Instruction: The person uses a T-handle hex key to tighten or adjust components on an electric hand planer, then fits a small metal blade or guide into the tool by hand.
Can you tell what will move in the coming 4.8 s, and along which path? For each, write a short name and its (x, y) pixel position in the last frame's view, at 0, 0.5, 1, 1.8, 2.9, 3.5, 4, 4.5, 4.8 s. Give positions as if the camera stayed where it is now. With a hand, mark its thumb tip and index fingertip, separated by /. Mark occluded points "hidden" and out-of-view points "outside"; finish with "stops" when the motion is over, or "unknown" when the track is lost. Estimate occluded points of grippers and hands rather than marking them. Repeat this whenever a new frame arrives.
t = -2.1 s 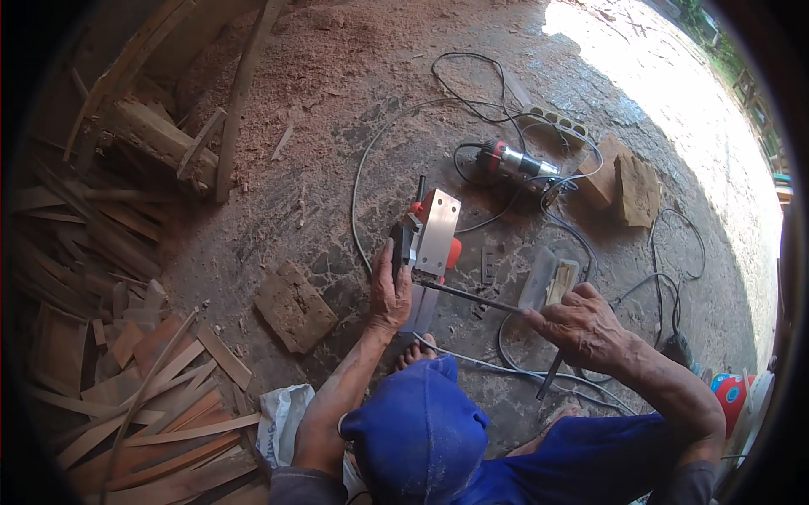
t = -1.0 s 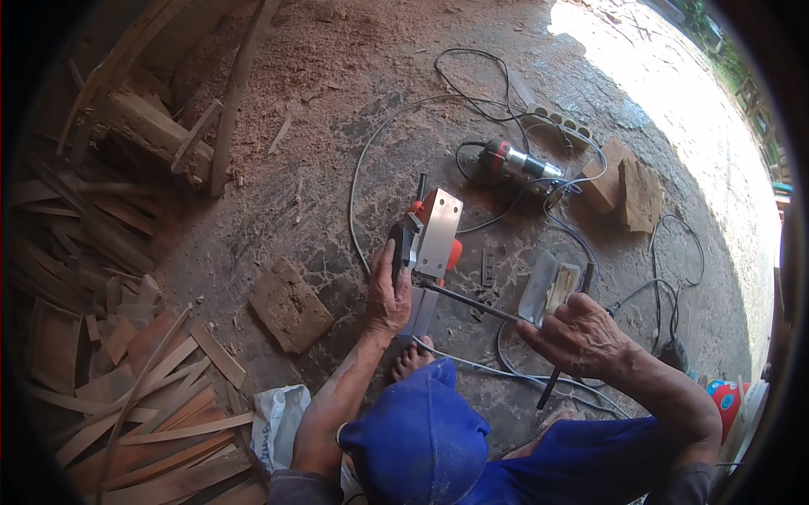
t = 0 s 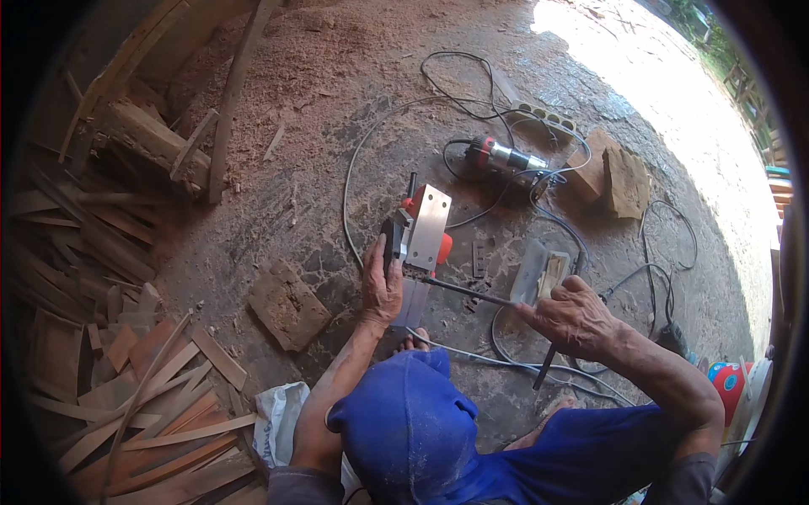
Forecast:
T-handle hex key: (511, 304) (510, 306) (511, 296) (511, 304) (494, 361) stops
flat metal planer blade: hidden hidden hidden (579, 272) (573, 274) (570, 270) (642, 337) (663, 421) (576, 427)
left hand: (397, 263)/(382, 237) (396, 263)/(382, 238) (396, 263)/(383, 238) (394, 260)/(381, 235) (389, 262)/(378, 237) (387, 264)/(374, 239) (384, 259)/(373, 236) (378, 254)/(370, 234) (382, 250)/(372, 229)
right hand: (546, 326)/(519, 306) (543, 326)/(516, 310) (541, 316)/(519, 299) (541, 333)/(522, 315) (571, 287)/(576, 285) (578, 282)/(581, 282) (648, 357)/(648, 351) (650, 443)/(651, 433) (569, 431)/(571, 429)

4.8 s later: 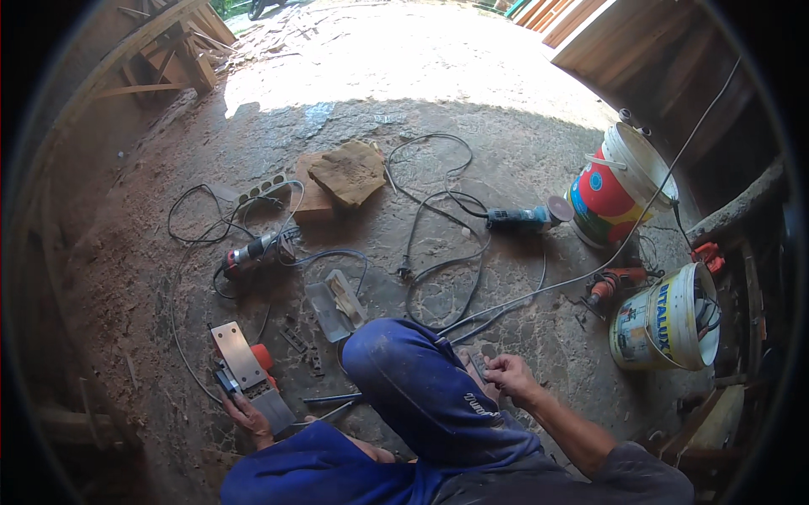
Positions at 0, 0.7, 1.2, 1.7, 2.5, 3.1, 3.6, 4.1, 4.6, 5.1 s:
orange electric hand planer: (247, 374) (250, 375) (257, 375) (255, 373) (252, 392) (240, 399) (252, 397) stops
flat metal planer blade: (480, 369) (484, 367) (429, 266) (262, 361) (290, 382) (277, 383) (261, 401) stops
left hand: (235, 393)/(220, 384) (236, 395)/(222, 387) (245, 388)/(227, 381) (244, 390)/(222, 382) (244, 418)/(235, 400) (236, 421)/(233, 396) (243, 426)/(232, 412) (243, 424)/(229, 414) (249, 414)/(229, 409) (237, 423)/(232, 413)
right hand: (483, 374)/(484, 371) (478, 370)/(482, 372) (435, 302)/(424, 287) (276, 361)/(271, 357) (294, 363)/(292, 365) (281, 366)/(280, 367) (266, 384)/(269, 381) (271, 392)/(264, 389) (264, 387)/(264, 380) (297, 331)/(294, 329)

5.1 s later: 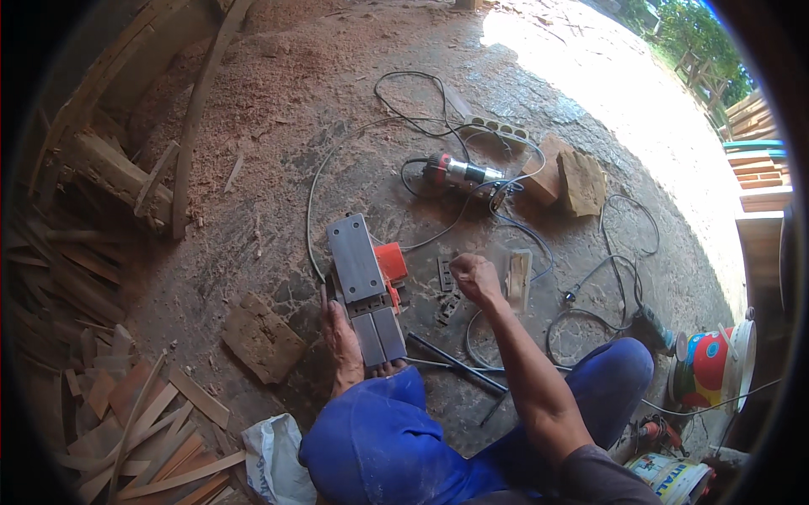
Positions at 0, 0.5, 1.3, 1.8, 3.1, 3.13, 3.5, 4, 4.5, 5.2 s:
left hand: (328, 305)/(323, 290) (329, 306)/(324, 290) (341, 299)/(356, 280) (336, 301)/(336, 282) (335, 300)/(330, 283) (335, 300)/(330, 282) (335, 301)/(328, 284) (336, 300)/(332, 284) (337, 301)/(338, 281) (335, 301)/(330, 283)
right hand: (454, 270)/(450, 266) (437, 300)/(437, 296) (401, 283)/(396, 277) (400, 298)/(396, 298) (387, 303)/(387, 291) (387, 304)/(386, 292) (387, 303)/(387, 291) (385, 304)/(387, 290) (445, 264)/(444, 261) (455, 309)/(450, 298)

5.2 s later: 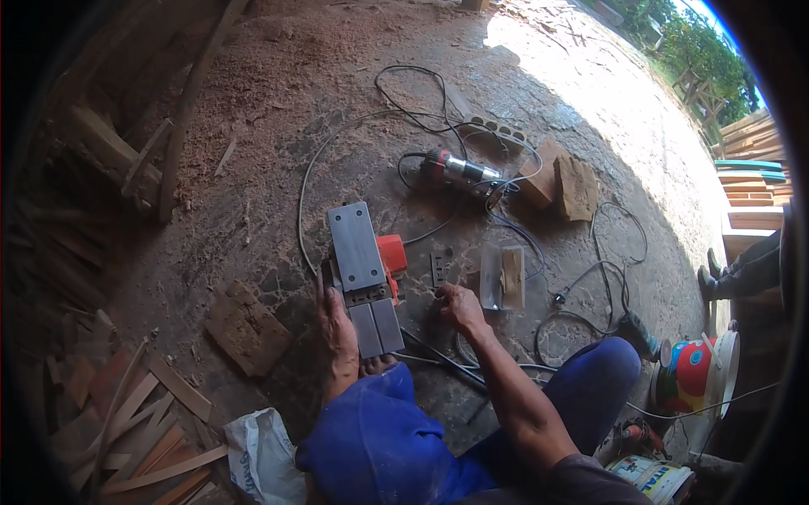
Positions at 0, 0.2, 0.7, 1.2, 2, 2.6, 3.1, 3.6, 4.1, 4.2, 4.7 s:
small metal bolt: (439, 295) (437, 293) (395, 277) (360, 293) (360, 292) hidden hidden hidden hidden hidden hidden
right hand: (446, 306)/(442, 295) (434, 306)/(437, 300) (404, 280)/(401, 272) (375, 299)/(368, 296) (370, 298)/(372, 293) (440, 238)/(440, 238) (427, 245)/(423, 237) (385, 290)/(379, 289) (390, 293)/(376, 294) (390, 294)/(376, 294) (385, 292)/(384, 289)

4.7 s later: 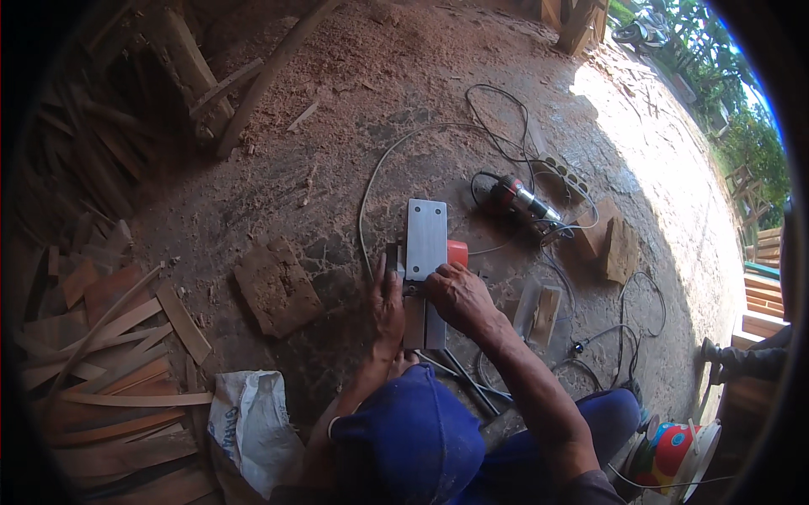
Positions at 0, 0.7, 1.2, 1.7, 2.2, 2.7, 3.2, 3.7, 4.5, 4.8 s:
T-handle hex key: (474, 385) (474, 385) (472, 379) (511, 348) (559, 284) (500, 246) (473, 239) (476, 241) (473, 262) (475, 249)
right hand: (434, 292)/(434, 289) (475, 318)/(475, 321) (467, 385)/(468, 370) (509, 332)/(490, 321) (530, 279)/(530, 278) (461, 260)/(469, 258) (445, 259)/(441, 258) (421, 244)/(439, 241) (438, 271)/(445, 269) (424, 247)/(439, 251)

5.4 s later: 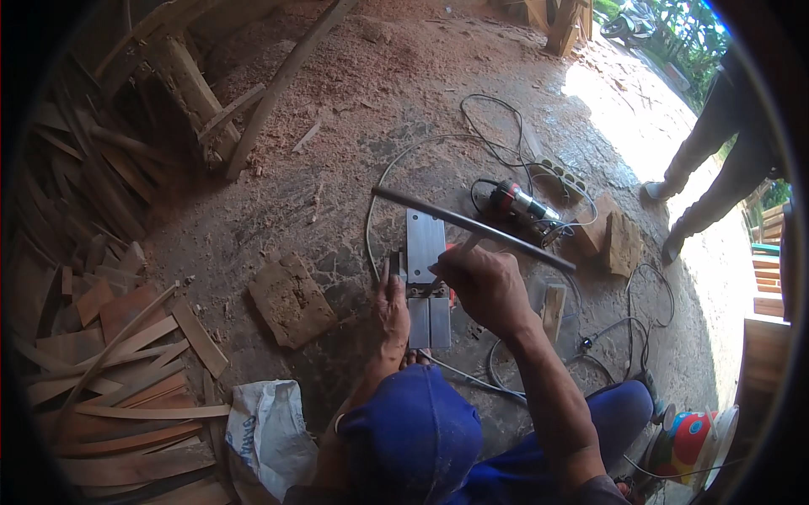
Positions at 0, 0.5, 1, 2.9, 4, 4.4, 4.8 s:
T-handle hex key: (466, 245) (464, 248) (462, 251) (460, 240) (495, 231) (490, 234) (487, 234)
right hand: (443, 273)/(449, 263) (455, 269)/(449, 259) (447, 271)/(438, 264) (420, 263)/(425, 252) (474, 255)/(475, 247) (469, 257)/(468, 250) (454, 250)/(468, 249)

